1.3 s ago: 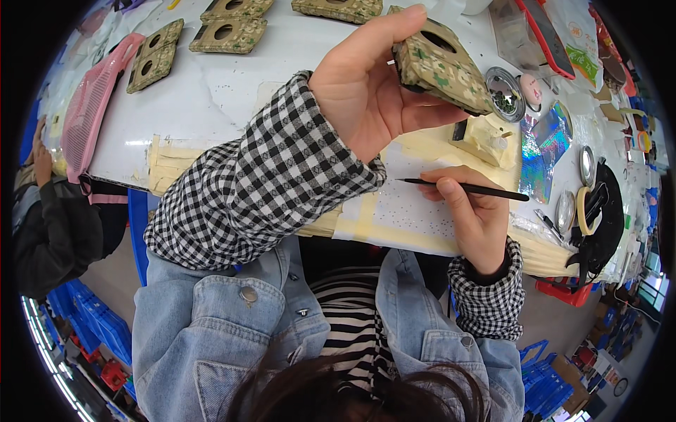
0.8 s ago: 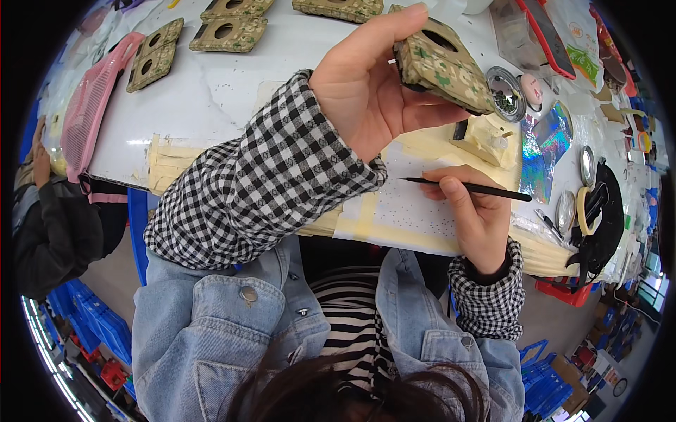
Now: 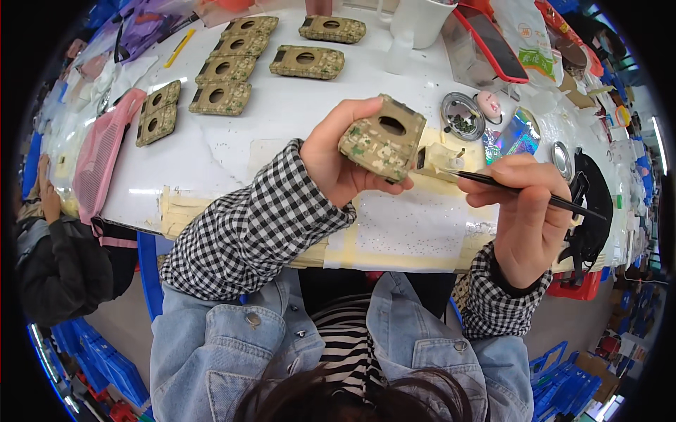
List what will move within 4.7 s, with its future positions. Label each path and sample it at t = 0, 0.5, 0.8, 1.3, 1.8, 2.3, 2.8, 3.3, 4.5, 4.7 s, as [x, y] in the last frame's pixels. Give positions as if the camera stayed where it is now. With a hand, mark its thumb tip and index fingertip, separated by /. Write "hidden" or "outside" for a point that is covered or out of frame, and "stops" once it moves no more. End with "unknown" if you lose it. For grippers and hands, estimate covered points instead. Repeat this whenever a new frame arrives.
camouflage toy tank hull: [382, 137] [390, 150] stops
black tweezers: [522, 193] [500, 178] [498, 177] [497, 177] [496, 180] [495, 179] [495, 180] [495, 179] [495, 179] [501, 176]
left hand: [366, 94]/[412, 127] [378, 107]/[418, 148] stops
right hand: [536, 187]/[496, 172] [493, 170]/[459, 159] [486, 167]/[456, 160] [481, 170]/[454, 161] [480, 171]/[453, 162] [481, 171]/[452, 160] [482, 172]/[453, 159] [493, 175]/[453, 159] [487, 173]/[455, 158] [514, 174]/[470, 150]

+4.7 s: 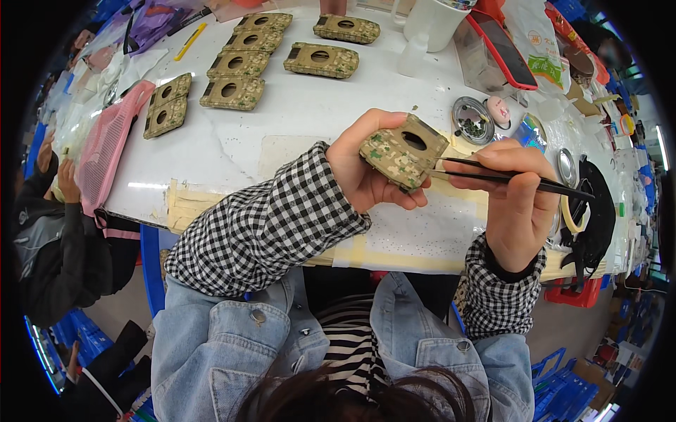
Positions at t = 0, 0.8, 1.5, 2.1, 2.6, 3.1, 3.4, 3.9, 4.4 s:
camouflage toy tank hull: [404, 152] [413, 143] stops
black tweezers: [514, 179] [507, 211] [505, 225] stops
left hand: [393, 111]/[433, 152] [400, 103]/[432, 119] [395, 107]/[431, 127] [403, 112]/[428, 121] stops
right hand: [527, 177]/[485, 153] [487, 225]/[489, 188] [489, 232]/[474, 179] [489, 232]/[467, 185] [474, 233]/[462, 185] [473, 233]/[461, 184] [482, 231]/[463, 186] [472, 234]/[460, 185] [481, 237]/[465, 185]

